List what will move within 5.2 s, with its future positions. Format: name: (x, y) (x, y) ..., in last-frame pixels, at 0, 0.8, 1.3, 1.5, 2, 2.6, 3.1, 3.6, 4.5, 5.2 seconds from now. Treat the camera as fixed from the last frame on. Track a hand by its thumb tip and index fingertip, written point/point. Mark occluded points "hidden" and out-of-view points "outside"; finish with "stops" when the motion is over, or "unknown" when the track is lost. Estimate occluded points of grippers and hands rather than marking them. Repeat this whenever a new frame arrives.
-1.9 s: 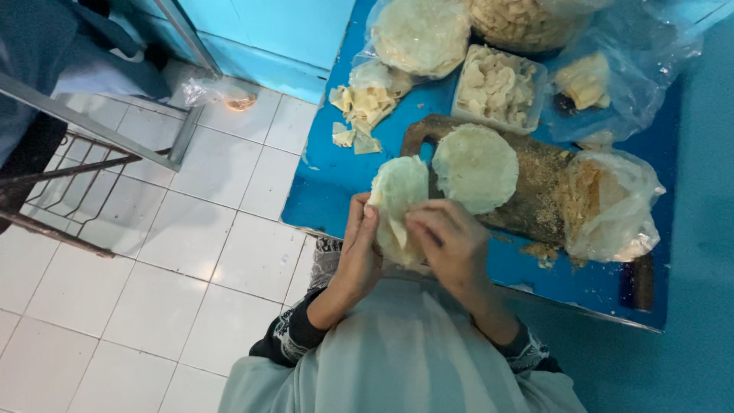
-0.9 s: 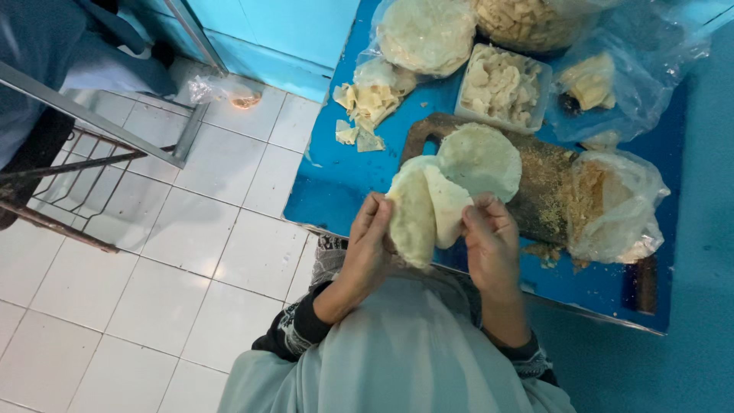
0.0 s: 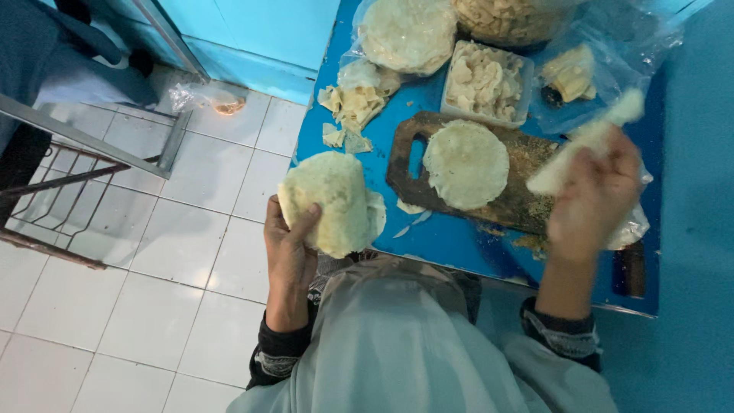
stack of round pastry wrappers: (327, 203) (348, 203) (360, 210) (364, 211) (373, 210) (381, 197) (391, 193) (370, 177) (378, 192) (355, 186)
thin round pastry wrapper: (583, 145) (464, 160) (464, 163) (465, 163) (471, 164) (468, 159) stops
thin round pastry wrapper: hidden hidden hidden hidden hidden hidden hidden hidden (457, 184) (416, 201)
left hand: (315, 206)/(300, 192) (338, 210)/(327, 194) (352, 219)/(340, 197) (356, 220)/(345, 199) (357, 218)/(354, 199) (393, 233)/(374, 194) (382, 213)/(384, 189) (367, 208)/(340, 155) (362, 183)/(359, 150) (362, 177)/(416, 173)
right hand: (584, 153)/(602, 133) (466, 205)/(456, 190) (496, 193)/(495, 180) (485, 198)/(486, 191) (495, 198)/(497, 178) (405, 226)/(397, 214) (400, 237)/(402, 219) (405, 205)/(400, 201) (483, 176)/(481, 158) (407, 260)/(397, 232)

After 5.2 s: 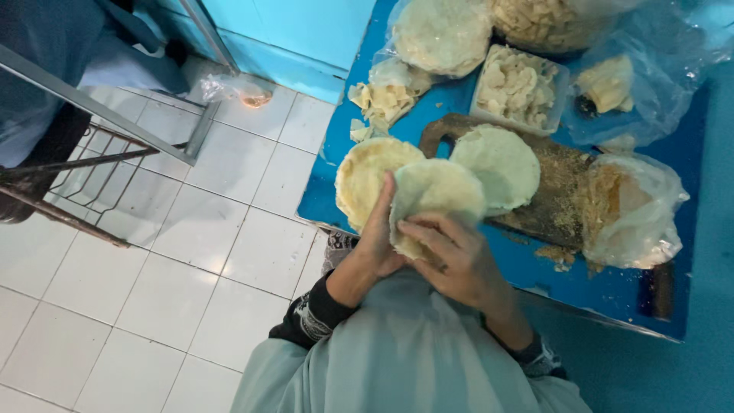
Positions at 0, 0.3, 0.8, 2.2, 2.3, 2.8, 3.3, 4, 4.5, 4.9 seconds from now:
thin round pastry wrapper: (437, 204) (438, 214) (448, 225) (440, 226) (446, 219) (442, 239) (438, 243) (443, 232) (444, 243) (445, 244)
left hand: (385, 176)/(438, 176) (369, 176)/(434, 177) (384, 203)/(428, 204) (451, 251)/(439, 230) (445, 245)/(438, 234) (434, 243)/(439, 241) (434, 237)/(435, 236) (440, 249)/(437, 241) (427, 240)/(425, 240) (429, 246)/(424, 246)
right hand: (424, 262)/(416, 233) (489, 208)/(512, 173) (494, 212)/(501, 188) (454, 239)/(457, 230) (454, 240)/(455, 233) (448, 245)/(455, 236) (451, 240)/(451, 233) (452, 232)/(455, 231) (469, 230)/(463, 225) (457, 234)/(463, 232)

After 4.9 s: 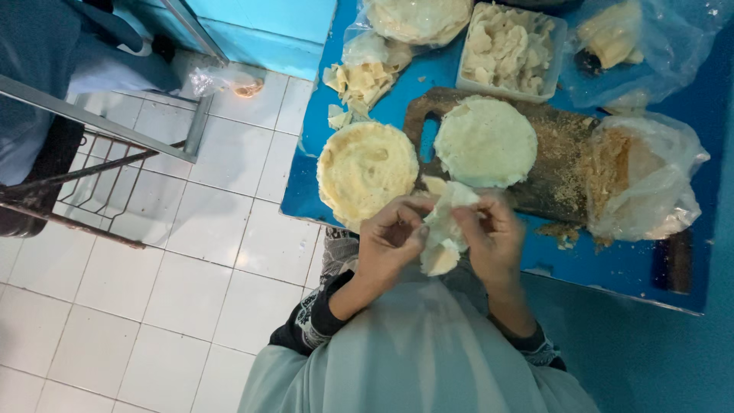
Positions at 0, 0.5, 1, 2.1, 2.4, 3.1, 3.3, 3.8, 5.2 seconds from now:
thin round pastry wrapper: (445, 225) (448, 209) (461, 203) (471, 187) (503, 186) (499, 117) (497, 124) (495, 128) hidden
thin round pastry wrapper: hidden hidden hidden (430, 197) (417, 189) (348, 199) (345, 195) (396, 182) (500, 126)
left hand: (428, 228)/(422, 228) (426, 196)/(434, 190) (439, 204)/(441, 189) (431, 186)/(431, 178) (369, 169)/(374, 168) (320, 177)/(330, 175) (324, 177)/(333, 176) (384, 158)/(395, 136) (462, 108)/(467, 76)
right hand: (458, 212)/(464, 210) (463, 199)/(495, 177) (476, 185)/(483, 173) (474, 176)/(478, 163) (549, 164)/(535, 151) (504, 148)/(496, 136) (496, 154)/(490, 145) (505, 171)/(507, 141) (520, 116)/(546, 70)

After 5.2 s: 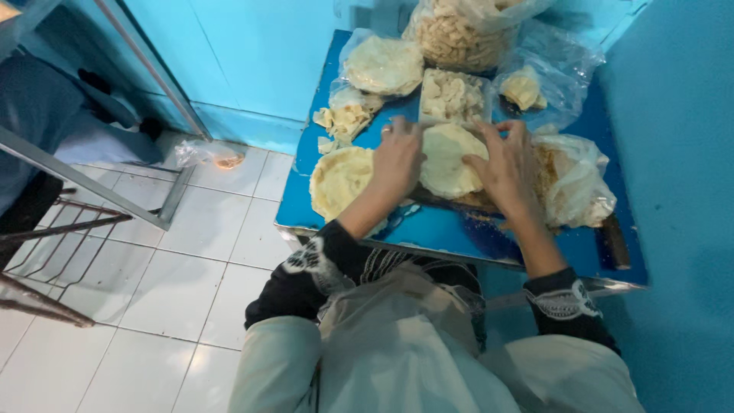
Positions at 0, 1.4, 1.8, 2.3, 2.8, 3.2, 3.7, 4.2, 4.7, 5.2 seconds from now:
thin round pastry wrapper: hidden hidden hidden hidden (450, 233) (496, 228) (558, 108) (452, 158) stops
thin round pastry wrapper: hidden (499, 107) (429, 202) (433, 215) (422, 245) (397, 254) (339, 236) (356, 239) (387, 239) (396, 231)
left hand: (421, 155)/(421, 129) (366, 196)/(355, 196) (362, 194)/(419, 180) (437, 257)/(439, 216) (410, 248)/(419, 219) (369, 246)/(380, 224) (317, 232)/(323, 211) (335, 233)/(340, 211) (359, 237)/(370, 216) (374, 236)/(379, 206)
right hand: (467, 159)/(480, 123) (536, 103)/(523, 89) (428, 226)/(426, 218) (432, 230)/(431, 228) (483, 217)/(463, 207) (528, 213)/(510, 203) (556, 106)/(564, 104) (457, 177)/(446, 164) (419, 257)/(427, 229) (415, 261)/(415, 249)

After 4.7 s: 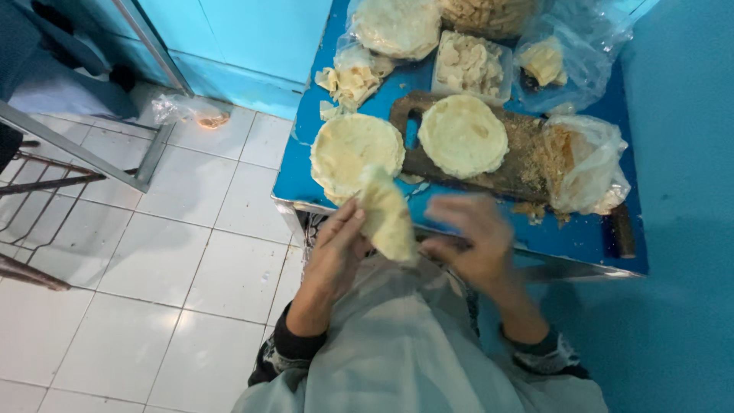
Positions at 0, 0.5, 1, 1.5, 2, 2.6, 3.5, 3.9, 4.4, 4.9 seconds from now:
thin round pastry wrapper: hidden hidden hidden hidden (457, 219) (579, 162) (463, 131) stops
thin round pastry wrapper: (388, 216) (400, 208) (402, 215) (403, 217) (416, 236) (325, 214) (375, 223) (415, 206) (432, 205) (471, 215)
left hand: (360, 213)/(371, 191) (377, 213)/(381, 181) (394, 227)/(375, 184) (405, 236)/(391, 186) (388, 230)/(401, 199) (306, 213)/(316, 198) (353, 210)/(364, 187) (398, 200)/(411, 174) (397, 195)/(401, 164) (405, 211)/(424, 215)
right hand: (423, 237)/(434, 209) (418, 241)/(419, 229) (421, 259)/(425, 252) (409, 251)/(423, 236) (479, 218)/(469, 203) (608, 156)/(604, 140) (446, 178)/(448, 144) (421, 221)/(430, 213) (458, 205)/(456, 189) (495, 202)/(497, 193)

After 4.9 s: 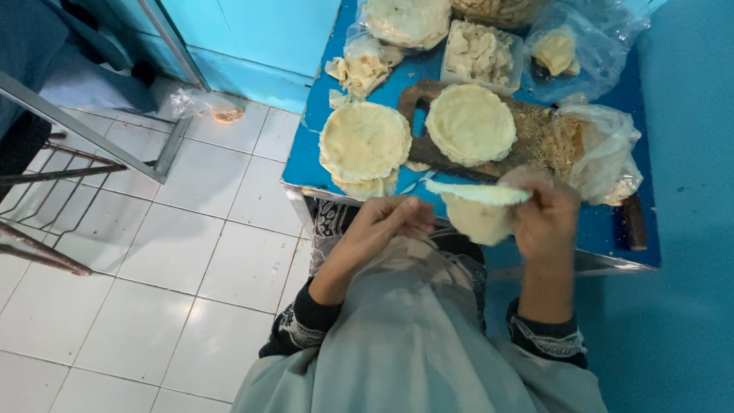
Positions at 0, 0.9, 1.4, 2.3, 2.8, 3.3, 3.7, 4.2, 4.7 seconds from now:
thin round pastry wrapper: (479, 206) (437, 216) (455, 228) (444, 234) (438, 242) (443, 227) (437, 239) (449, 235) (452, 207)
left hand: (413, 202)/(432, 207) (388, 206)/(421, 202) (438, 233)/(437, 212) (440, 236)/(438, 213) (426, 230)/(429, 227) (415, 219)/(418, 218) (429, 221)/(434, 207) (428, 221)/(430, 208) (404, 193)/(417, 197)
right hand: (504, 193)/(506, 185) (480, 225)/(471, 204) (467, 230)/(464, 222) (456, 231)/(464, 216) (451, 233)/(475, 220) (457, 219)/(470, 199) (448, 224)/(453, 218) (456, 218)/(471, 198) (492, 194)/(502, 185)

